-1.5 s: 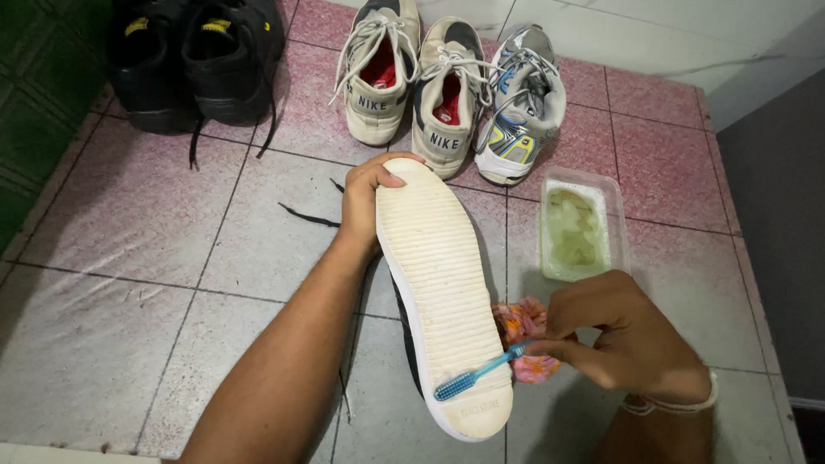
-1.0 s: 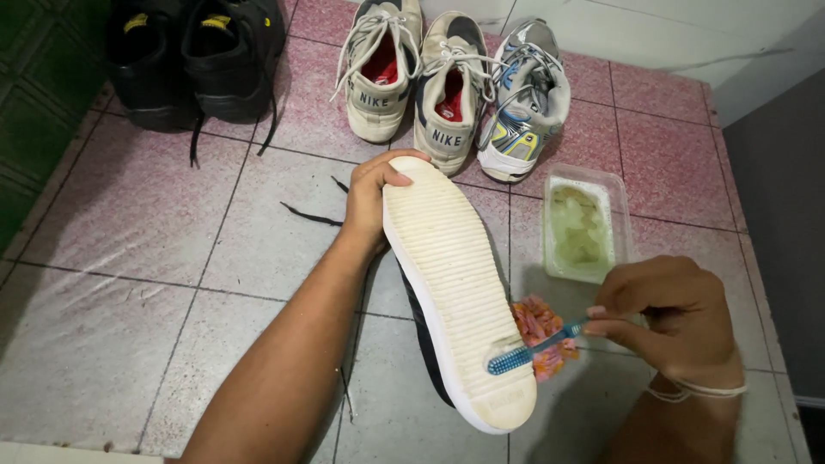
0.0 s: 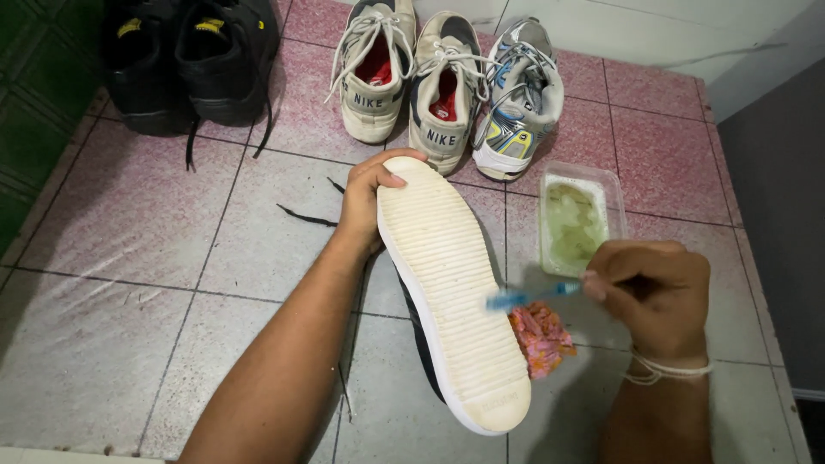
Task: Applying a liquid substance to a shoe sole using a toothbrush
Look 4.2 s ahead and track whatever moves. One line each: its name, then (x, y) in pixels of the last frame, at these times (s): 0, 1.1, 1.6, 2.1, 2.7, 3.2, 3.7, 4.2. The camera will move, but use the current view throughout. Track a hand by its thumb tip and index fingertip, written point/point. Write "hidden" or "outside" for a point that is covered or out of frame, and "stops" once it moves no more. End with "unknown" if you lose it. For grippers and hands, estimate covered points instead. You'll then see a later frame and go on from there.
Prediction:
blue toothbrush: (557, 291) (477, 310) (555, 301) (549, 295) (510, 313) (571, 275) (481, 294) (477, 280)
right hand: (580, 278)/(609, 296) (488, 311)/(518, 326) (567, 300)/(596, 308) (559, 290)/(588, 301) (523, 307)/(563, 322) (586, 274)/(622, 296) (496, 283)/(523, 305) (493, 274)/(518, 292)

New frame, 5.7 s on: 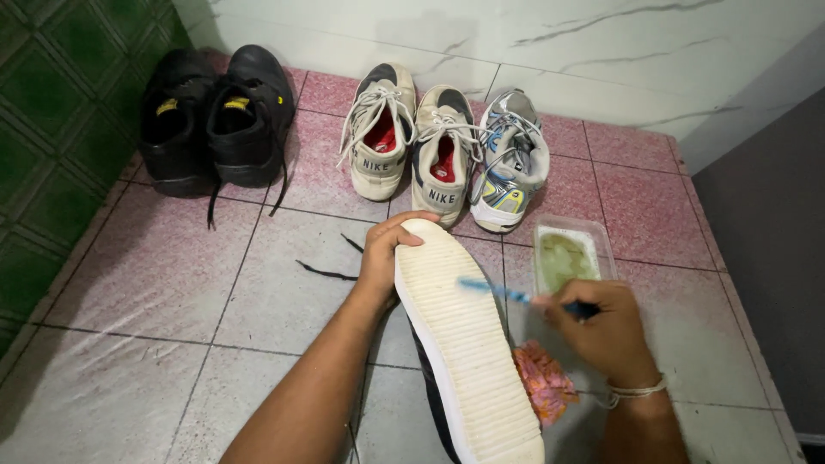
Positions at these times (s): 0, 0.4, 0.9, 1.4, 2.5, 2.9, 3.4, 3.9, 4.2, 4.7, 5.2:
blue toothbrush: (522, 298) (549, 299) (551, 292) (539, 284) (497, 290) (498, 297) (561, 373) (533, 381) (524, 374) (564, 388) (508, 373)
left hand: (414, 245)/(434, 221) (414, 244)/(435, 218) (415, 238)/(434, 211) (414, 244)/(435, 217) (416, 243)/(436, 220) (416, 243)/(435, 219) (415, 244)/(436, 220) (415, 243)/(435, 218) (414, 246)/(434, 221) (414, 236)/(434, 210) (437, 264)/(432, 236)
right hand: (535, 303)/(555, 322) (558, 300)/(574, 314) (557, 292)/(579, 314) (544, 289)/(554, 302) (510, 300)/(518, 310) (512, 305)/(510, 307) (586, 380)/(606, 396) (552, 389)/(582, 425) (538, 388)/(539, 396) (587, 403)/(581, 399) (535, 390)/(535, 399)

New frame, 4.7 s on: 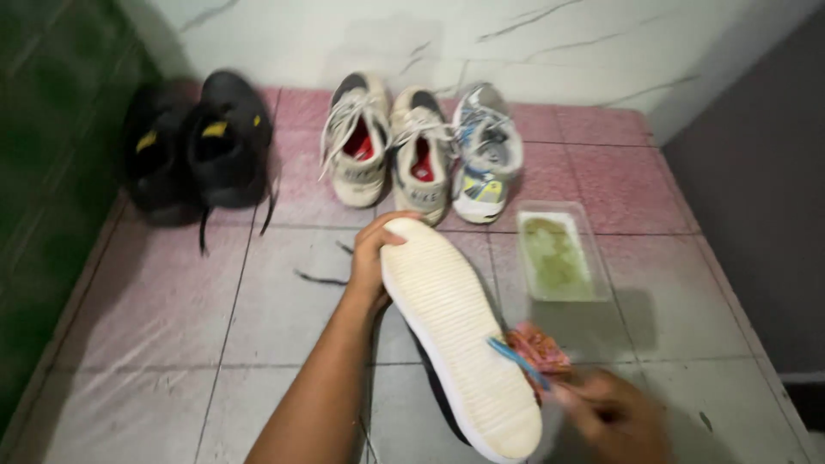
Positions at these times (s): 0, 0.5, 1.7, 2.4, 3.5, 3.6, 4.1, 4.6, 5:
black sneaker with white ribbed sole: (456, 339) (448, 352) (458, 344) (471, 345) (476, 343) stops
blue toothbrush: (541, 379) (489, 367) (609, 277) (581, 302) (533, 334) (543, 328) (522, 330) (560, 294) (541, 286)
left hand: (398, 244)/(416, 220) (421, 269)/(416, 244) (440, 250)/(441, 228) (440, 245)/(447, 226) stops
right hand: (562, 391)/(557, 388) (515, 382)/(515, 391) (619, 288)/(626, 284) (595, 309)/(600, 314) (554, 334)/(565, 349) (566, 325)/(567, 333) (543, 328)/(544, 329) (576, 294)/(586, 305) (551, 283)/(554, 286)

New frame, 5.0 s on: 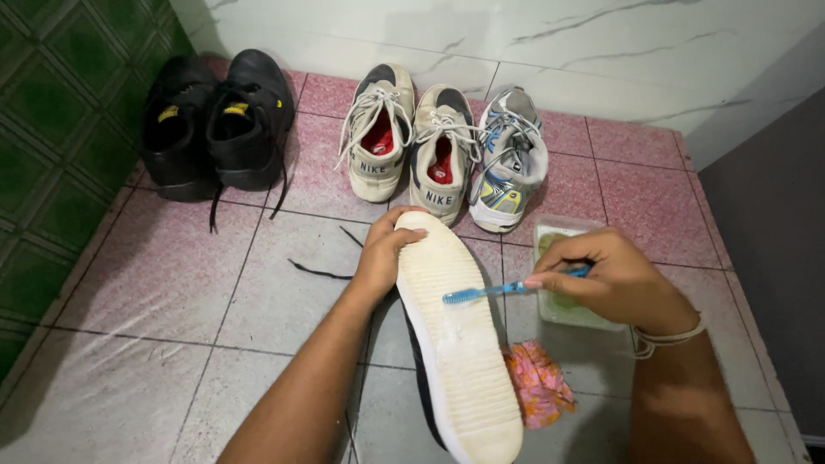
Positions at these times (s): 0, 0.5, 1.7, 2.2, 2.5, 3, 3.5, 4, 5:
blue toothbrush: (517, 286) (529, 311) (520, 349) (499, 327) (500, 336) (487, 321) (505, 335) (520, 336) (573, 343)
right hand: (526, 283)/(531, 287) (543, 317)/(544, 322) (541, 347)/(536, 350) (532, 321)/(541, 337) (522, 334)/(528, 345) (502, 326)/(502, 331) (519, 339)/(523, 353) (541, 338)/(538, 344) (595, 348)/(596, 352)

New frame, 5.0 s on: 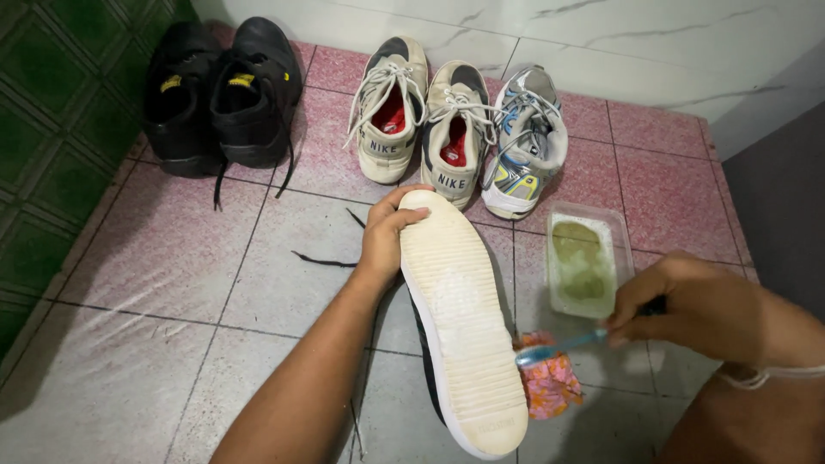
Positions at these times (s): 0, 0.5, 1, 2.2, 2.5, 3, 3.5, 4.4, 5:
blue toothbrush: (588, 336) (561, 332) (535, 343) (516, 304) (526, 292) (521, 312) (543, 336) (543, 282) (534, 286)
right hand: (611, 342)/(611, 346) (578, 333)/(581, 334) (548, 343)/(553, 349) (536, 309)/(538, 325) (540, 299)/(538, 305) (551, 306)/(531, 311) (575, 327)/(571, 345) (555, 279)/(551, 282) (548, 285)/(558, 264)

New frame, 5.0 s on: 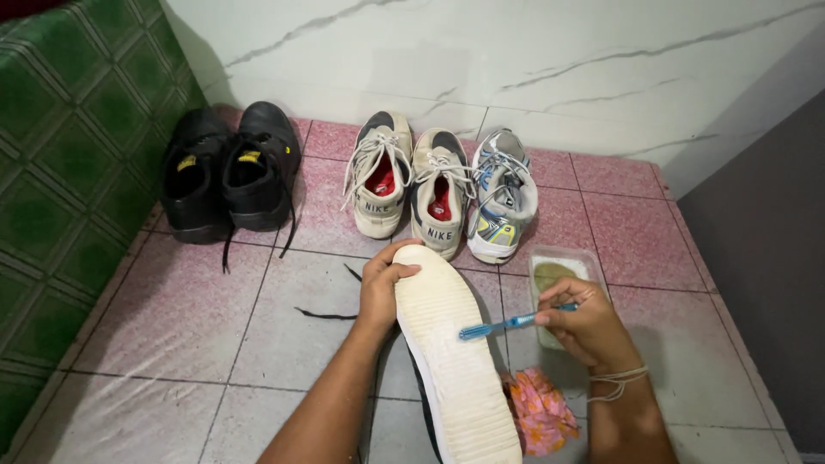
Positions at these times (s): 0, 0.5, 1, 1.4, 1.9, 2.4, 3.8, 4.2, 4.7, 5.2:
black sneaker with white ribbed sole: (455, 366) (446, 371) (432, 370) (443, 376) (435, 373) (422, 368) (406, 374) stops
blue toothbrush: (521, 321) (520, 298) (513, 293) (519, 309) (529, 342) (494, 320) (476, 385) (485, 379) (475, 394) (477, 390)
left hand: (413, 268)/(415, 239) (413, 269)/(423, 241) (405, 267)/(419, 242) (417, 263)/(424, 253) (408, 264)/(418, 246) (391, 276)/(429, 243) (366, 274)/(402, 238) stops
right hand: (533, 319)/(540, 299) (553, 293)/(552, 295) (551, 270)/(537, 280) (552, 272)/(543, 282) (543, 294)/(541, 296) (519, 278)/(510, 289) (479, 335)/(475, 342) (492, 331)/(486, 339) (481, 348)/(476, 355) (491, 311)/(485, 325)

